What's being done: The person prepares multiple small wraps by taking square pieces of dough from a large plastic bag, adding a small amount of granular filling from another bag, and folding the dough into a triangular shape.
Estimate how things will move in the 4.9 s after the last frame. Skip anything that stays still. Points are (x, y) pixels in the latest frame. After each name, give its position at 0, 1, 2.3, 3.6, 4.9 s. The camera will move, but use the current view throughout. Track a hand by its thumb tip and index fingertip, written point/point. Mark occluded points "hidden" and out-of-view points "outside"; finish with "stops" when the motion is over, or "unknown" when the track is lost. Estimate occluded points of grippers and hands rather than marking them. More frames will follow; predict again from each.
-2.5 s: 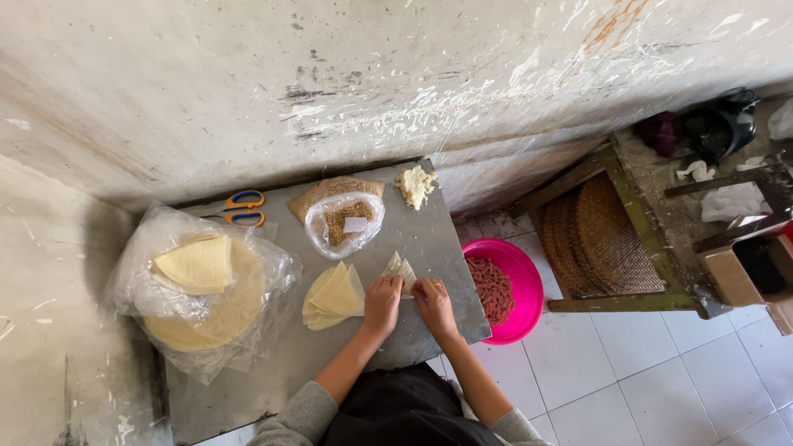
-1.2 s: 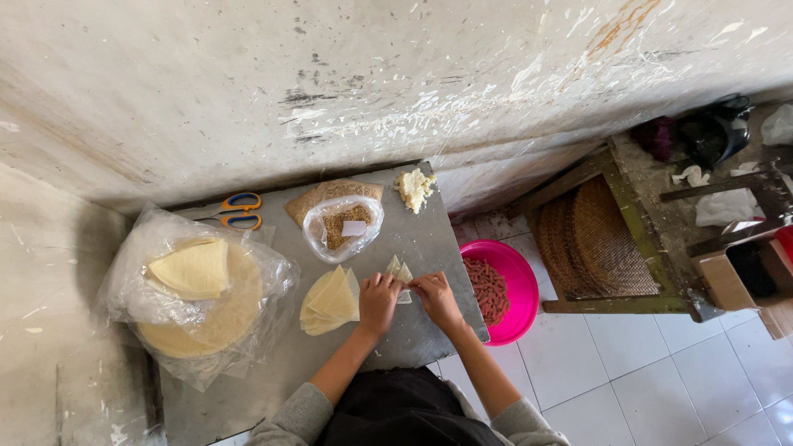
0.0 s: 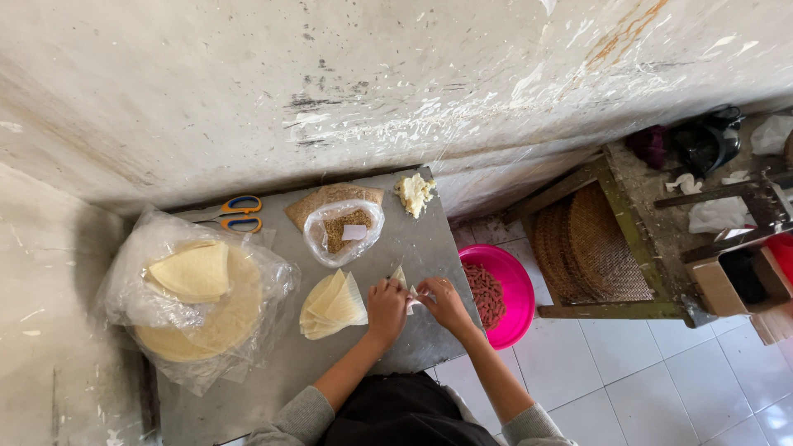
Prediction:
thin triangular dough wrapper: (413, 296) (433, 281) hidden hidden hidden
thin triangular dough wrapper: (400, 280) (393, 295) (385, 305) (393, 298) (399, 291)
small white paper scoop: (354, 232) (354, 232) (348, 237) (413, 299) (441, 277)
left hand: (412, 300)/(409, 297) (378, 302)/(371, 289) (378, 306)/(374, 297) (387, 313)/(379, 289) (388, 310)/(390, 302)
right hand: (420, 297)/(419, 293) (432, 284)/(443, 268) (356, 236)/(360, 231) (423, 296)/(427, 293) (405, 310)/(412, 300)

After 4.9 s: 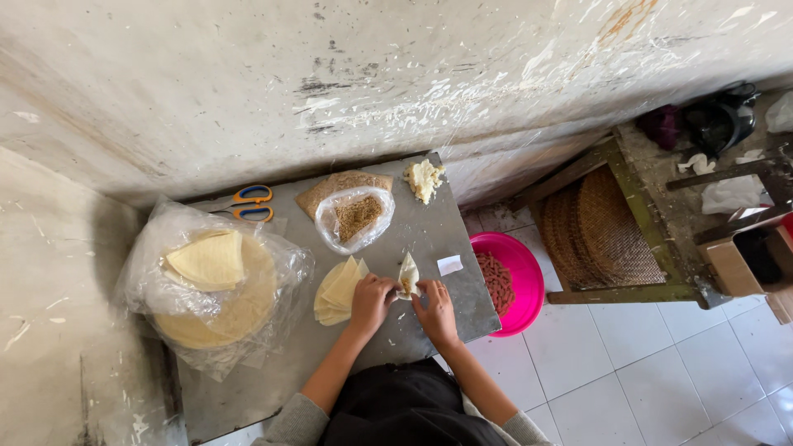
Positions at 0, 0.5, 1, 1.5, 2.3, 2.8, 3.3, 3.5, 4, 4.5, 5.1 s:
thin triangular dough wrapper: (408, 276) (406, 273) (405, 275) (405, 270) (409, 267) (407, 264) (405, 265) (406, 269) (403, 267) (399, 268) (512, 283)
left hand: (397, 296)/(399, 288) (396, 281)/(397, 277) (397, 287)/(396, 281) (396, 276)/(391, 274) (402, 270)/(400, 267) (402, 262)/(399, 259) (402, 266)/(399, 262) (400, 269)/(397, 266) (384, 269)/(375, 256) (362, 310)/(351, 295) (352, 300)/(340, 292)
right hand: (414, 296)/(420, 286) (410, 284)/(413, 280) (411, 291)/(414, 282) (410, 278)/(419, 277) (415, 277)/(415, 272) (414, 267)/(417, 262) (412, 269)/(412, 265) (411, 271)/(412, 267) (408, 274)/(407, 266) (406, 278)/(402, 267) (517, 287)/(515, 282)

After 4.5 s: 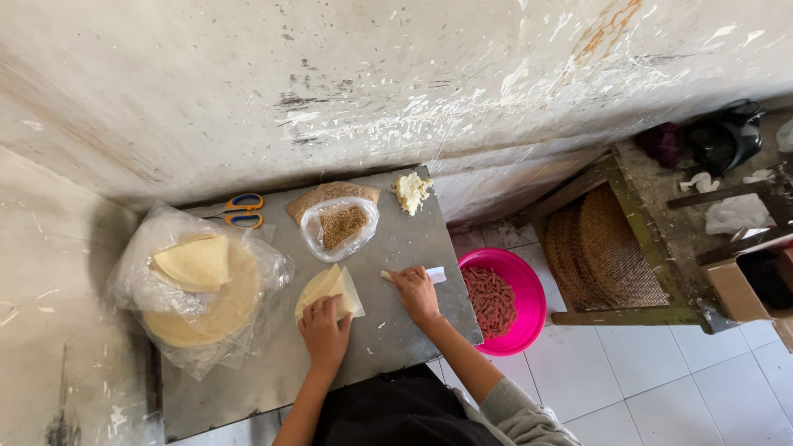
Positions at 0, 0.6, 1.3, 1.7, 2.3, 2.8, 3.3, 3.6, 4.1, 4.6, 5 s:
thin triangular dough wrapper: (389, 275) (502, 293) hidden hidden hidden hidden hidden hidden hidden hidden hidden
thin triangular dough wrapper: (346, 295) (346, 300) (409, 273) (401, 277) stops
left hand: (350, 314)/(339, 300) (341, 304)/(329, 296) (400, 274)/(392, 268) (397, 276)/(389, 266) stops
right hand: (396, 285)/(392, 274) (507, 297)/(506, 292) (441, 234)/(439, 224) (436, 216)/(424, 202) (425, 264)/(407, 247) (425, 270)/(408, 252) (422, 277)/(402, 254) (426, 274)/(404, 252) (426, 268)/(404, 250) (427, 270)/(408, 251) (429, 273)/(414, 255)

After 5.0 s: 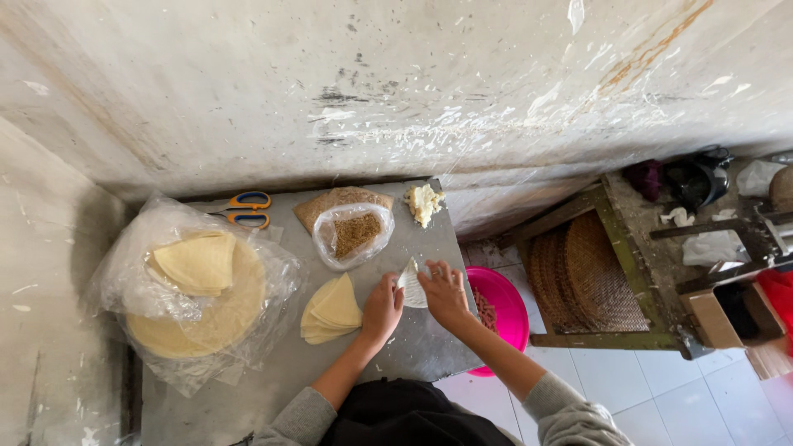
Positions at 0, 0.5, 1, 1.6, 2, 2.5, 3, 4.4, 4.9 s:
small white paper scoop: hidden hidden (442, 293) (379, 255) (360, 257) (358, 241) (363, 235) (430, 291) (448, 285)
left hand: (402, 288)/(395, 278) (401, 288)/(395, 276) (401, 289)/(394, 277) (378, 269)/(369, 253) (356, 262)/(350, 250) (356, 271)/(340, 266) (356, 266)/(339, 251) (395, 295)/(387, 286) (398, 300)/(397, 288)
right hand: (436, 288)/(422, 269) (428, 293)/(411, 267) (449, 291)/(440, 277) (389, 251)/(386, 246) (372, 259)/(369, 251) (363, 239)/(363, 237) (373, 236)/(372, 233) (441, 290)/(439, 282) (429, 299)/(438, 296)

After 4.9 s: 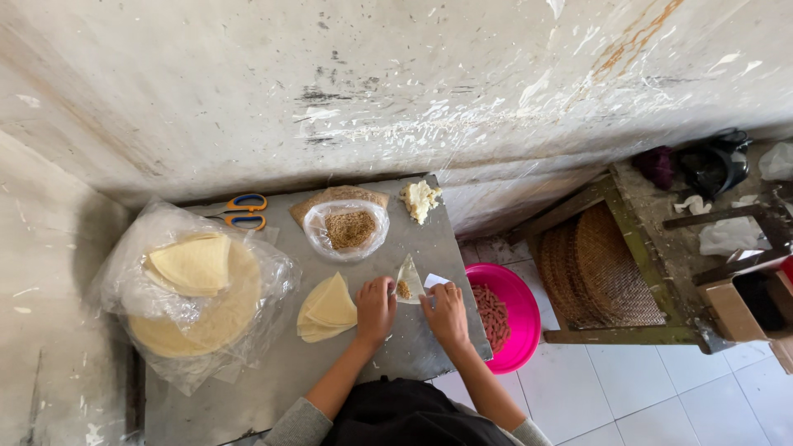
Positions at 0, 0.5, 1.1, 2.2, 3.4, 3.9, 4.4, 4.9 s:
thin triangular dough wrapper: (409, 284) (408, 281) (408, 275) (407, 270) (407, 256) (399, 266) (528, 281) hidden
pale yellow triangular dough wrapper: hidden hidden hidden hidden (339, 298) (340, 294) (399, 289) (399, 290)
left hand: (394, 296)/(392, 285) (395, 303)/(396, 288) (400, 281)/(397, 277) (402, 275)/(398, 273) (363, 326)/(355, 302) (356, 309)/(352, 307) (408, 303)/(401, 291) (391, 304)/(390, 289)
right hand: (425, 295)/(434, 292) (411, 304)/(418, 291) (414, 285)/(417, 281) (416, 281)/(415, 278) (422, 268)/(411, 243) (408, 279)/(402, 268) (524, 283)/(533, 280) (433, 275)/(435, 265)

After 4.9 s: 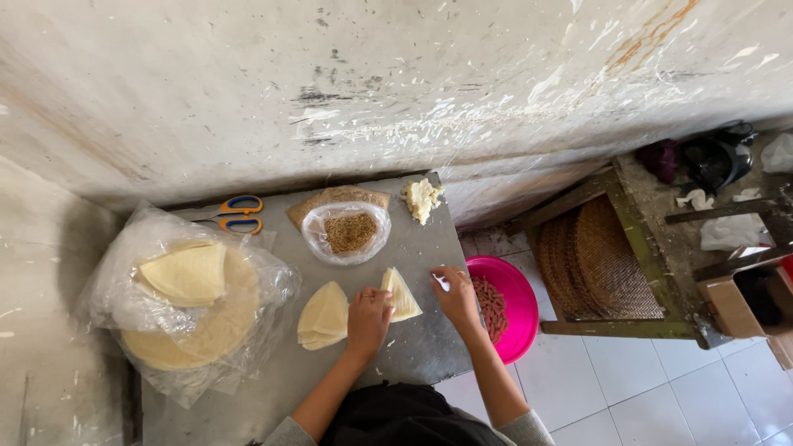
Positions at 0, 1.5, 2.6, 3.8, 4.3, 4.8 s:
small white paper scoop: (442, 282) (438, 278) (438, 278) (392, 253) (346, 240) (355, 240)
left hand: (391, 310)/(389, 295) (387, 306)/(374, 297) (388, 310)/(374, 305) (387, 310)/(380, 305) (385, 309)/(378, 300) (383, 311)/(376, 297)
right hand: (434, 280)/(435, 270) (412, 296)/(389, 277) (411, 306)/(389, 278) (397, 261)/(409, 234) (350, 244)/(350, 216) (359, 245)/(372, 220)

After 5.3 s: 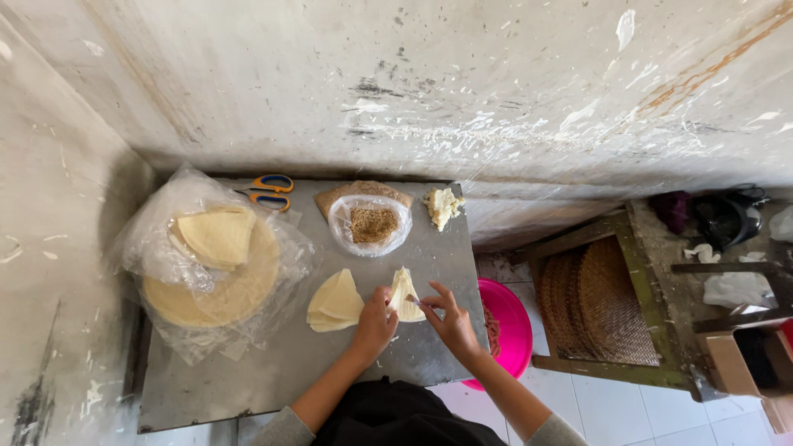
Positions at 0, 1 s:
small white paper scoop: (414, 300) (446, 287)
right hand: (422, 308)/(432, 282) (448, 293)/(447, 275)

